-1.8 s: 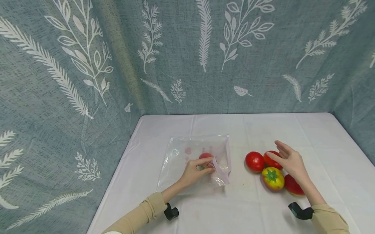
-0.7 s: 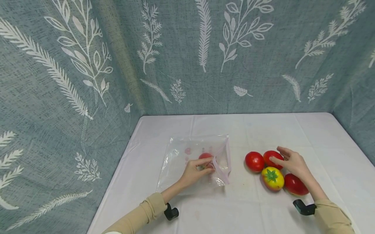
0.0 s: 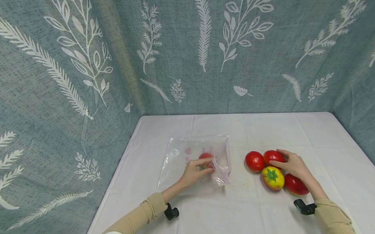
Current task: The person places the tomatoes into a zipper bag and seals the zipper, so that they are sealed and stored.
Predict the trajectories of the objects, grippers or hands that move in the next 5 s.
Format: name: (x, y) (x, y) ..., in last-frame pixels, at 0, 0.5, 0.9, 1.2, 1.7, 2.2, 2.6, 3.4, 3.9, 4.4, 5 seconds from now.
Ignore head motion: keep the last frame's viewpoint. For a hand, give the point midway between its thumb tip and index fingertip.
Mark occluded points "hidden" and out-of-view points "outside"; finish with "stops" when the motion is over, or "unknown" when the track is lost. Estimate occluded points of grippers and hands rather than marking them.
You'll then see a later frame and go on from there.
red tomato: (274, 159) (275, 158) (276, 156) (277, 154) (278, 151) (276, 150) (273, 150) (266, 150) (259, 151) (253, 154) (245, 156)

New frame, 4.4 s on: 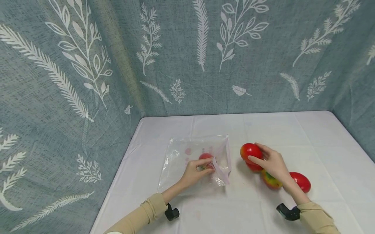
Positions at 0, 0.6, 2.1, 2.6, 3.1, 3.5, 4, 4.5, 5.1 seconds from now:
red tomato: (251, 153) (244, 155) (228, 162) (226, 163) (225, 164) (222, 164) (219, 164) (216, 164) (214, 164)
red tomato: (206, 161) (206, 161) (206, 161) (206, 161) (205, 161) (202, 160) (199, 159) (197, 157) (195, 157)
right hand: (243, 148) (235, 149) (219, 157) (217, 158) (216, 159) (213, 160) (210, 159) (206, 160) (204, 161)

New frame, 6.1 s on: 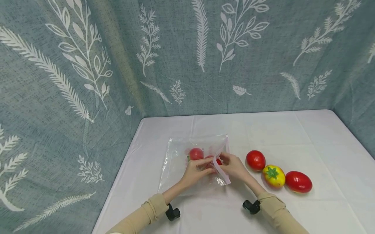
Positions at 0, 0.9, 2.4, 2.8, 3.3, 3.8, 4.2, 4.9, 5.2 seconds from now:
right hand: (207, 157) (215, 155) (229, 151) (236, 148) (248, 147) (255, 148) (267, 150) (277, 160) (279, 166)

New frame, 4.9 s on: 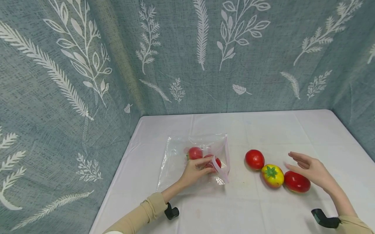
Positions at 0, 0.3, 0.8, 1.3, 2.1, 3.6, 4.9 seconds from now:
red tomato: (297, 181) (297, 181) (297, 181) (297, 180) (299, 173) (288, 161) (274, 157)
right hand: (277, 158) (279, 163) (283, 172) (283, 174) (286, 166) (278, 155) (264, 151)

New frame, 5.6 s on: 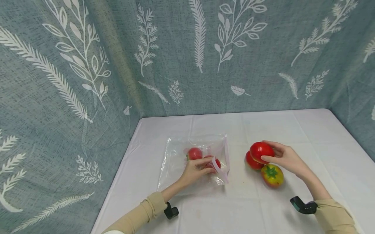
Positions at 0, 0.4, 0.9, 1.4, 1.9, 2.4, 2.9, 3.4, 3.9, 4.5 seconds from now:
red tomato: (262, 153) (255, 153) (250, 154) (245, 155) (235, 159) (231, 160) (228, 163) (225, 163) (222, 162) (219, 159)
right hand: (253, 148) (246, 148) (241, 149) (235, 151) (226, 154) (221, 156) (219, 158) (215, 158) (213, 157) (211, 155)

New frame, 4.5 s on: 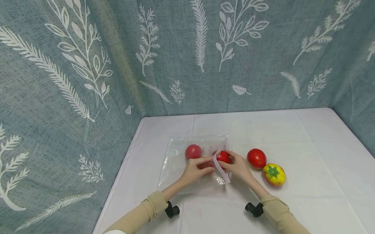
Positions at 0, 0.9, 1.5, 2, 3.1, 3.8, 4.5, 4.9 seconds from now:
right hand: (213, 155) (212, 153) (209, 152) (210, 153) (210, 151) (216, 151) (223, 151) (226, 149)

